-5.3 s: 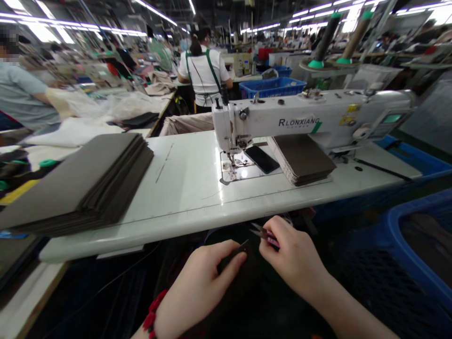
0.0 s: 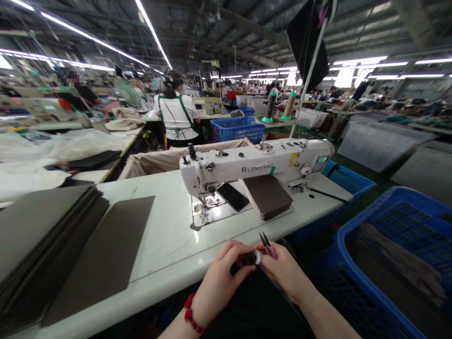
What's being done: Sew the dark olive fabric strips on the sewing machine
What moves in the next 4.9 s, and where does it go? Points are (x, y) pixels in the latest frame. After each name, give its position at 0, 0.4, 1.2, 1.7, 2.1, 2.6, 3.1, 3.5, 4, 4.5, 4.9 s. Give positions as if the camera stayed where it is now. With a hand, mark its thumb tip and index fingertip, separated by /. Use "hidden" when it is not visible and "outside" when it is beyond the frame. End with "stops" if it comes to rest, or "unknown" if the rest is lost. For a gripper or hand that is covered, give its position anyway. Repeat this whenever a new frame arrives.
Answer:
pink-handled thread snips: (268, 246) (280, 233) (289, 228) (309, 232) (325, 173) hidden hidden hidden hidden hidden hidden
dark metal bobbin case: (248, 258) (229, 229) stops
empty silver bobbin: (257, 256) (266, 236) (277, 229) (293, 236) (301, 174) (261, 144) stops
silver bobbin wound with dark thread: hidden (264, 145) (264, 145) (268, 142) (266, 143) (262, 188) (260, 187) (267, 183) (268, 177) (265, 165) (264, 162)
left hand: (251, 267)/(252, 256) (233, 233)/(231, 227) (269, 164)/(268, 168) (273, 146)/(272, 144) (272, 147)/(268, 144) (266, 191)/(265, 191) (263, 190)/(263, 191) (271, 187)/(270, 187) (272, 181)/(272, 180) (269, 168)/(267, 166) (267, 168)/(267, 165)
right hand: (257, 257)/(254, 254) (274, 235)/(269, 235) (284, 227)/(281, 231) (303, 233)/(293, 236) (303, 177)/(300, 172) (263, 142)/(265, 142) (277, 141)/(282, 145) (286, 139)/(288, 148) (269, 147)/(271, 149) (268, 143)/(269, 145) (265, 143)/(268, 145)

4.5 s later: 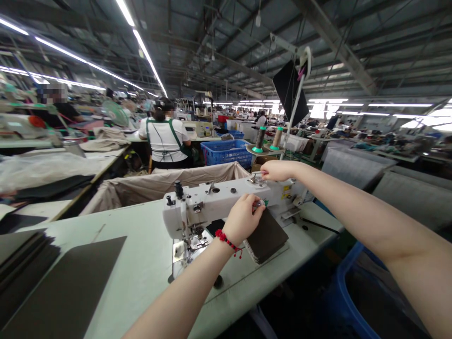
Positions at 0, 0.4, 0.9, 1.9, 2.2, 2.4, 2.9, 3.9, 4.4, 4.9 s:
dark metal bobbin case: (218, 282) (218, 282) (218, 282) (218, 282) (218, 282) (218, 282) hidden hidden hidden (208, 292)
silver bobbin wound with dark thread: (260, 203) (259, 200) (259, 205) (255, 214) (258, 203) (254, 218) (251, 230) (223, 269) (219, 281) (219, 284)
left hand: (264, 206)/(262, 204) (262, 206)/(261, 203) (264, 207)/(262, 205) (255, 216)/(254, 215) (259, 208)/(257, 207) (255, 221)/(255, 221) (253, 233)/(254, 233) (226, 271)/(226, 270) (220, 284)/(222, 279) (222, 291)/(224, 280)
right hand: (261, 178)/(262, 179) (258, 178)/(261, 178) (254, 181)/(258, 178) (259, 176)/(260, 177) (257, 177)/(259, 177) (260, 177)/(265, 180) (262, 182)/(271, 191) (249, 211)/(244, 209) (228, 283)/(222, 277) (228, 285)/(228, 283)

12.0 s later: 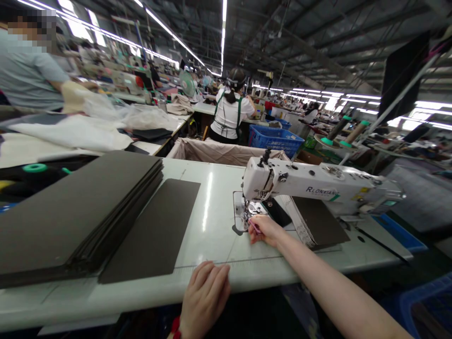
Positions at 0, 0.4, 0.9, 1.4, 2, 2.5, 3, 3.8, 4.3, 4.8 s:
pink-handled thread snips: (255, 227) (255, 225) (266, 228) (278, 232) stops
left hand: (225, 279)/(230, 269) (224, 278)/(230, 268) (228, 266)/(232, 257) (240, 221)/(237, 219) (241, 217)/(236, 217) (243, 219)/(237, 219) (244, 218)/(237, 219) (227, 228)/(223, 230) (230, 209)/(238, 207) (225, 203)/(226, 195)
right hand: (249, 222)/(248, 225) (248, 217)/(248, 220) (254, 233)/(256, 240) (279, 233)/(275, 240) stops

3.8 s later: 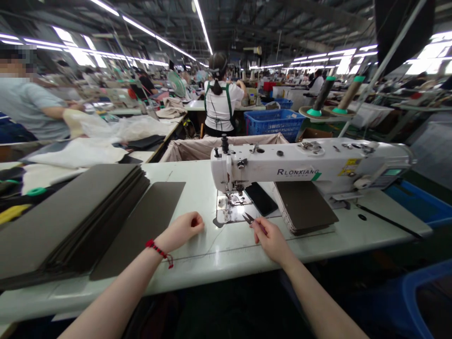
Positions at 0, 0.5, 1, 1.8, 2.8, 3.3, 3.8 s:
dark olive fabric strip: (143, 226) (143, 226) (143, 226) (208, 254) (208, 250) (208, 246) (207, 243)
pink-handled thread snips: (253, 221) (251, 221) (251, 220) (250, 223) (230, 231) stops
left hand: (203, 223)/(200, 226) (205, 205)/(215, 201) (204, 199)/(207, 190) (219, 266)/(227, 243) (221, 227)/(225, 206) stops
right hand: (255, 224)/(253, 231) (254, 225)/(252, 230) (253, 224)/(253, 231) (246, 229)/(248, 228) (232, 230)/(225, 217) stops

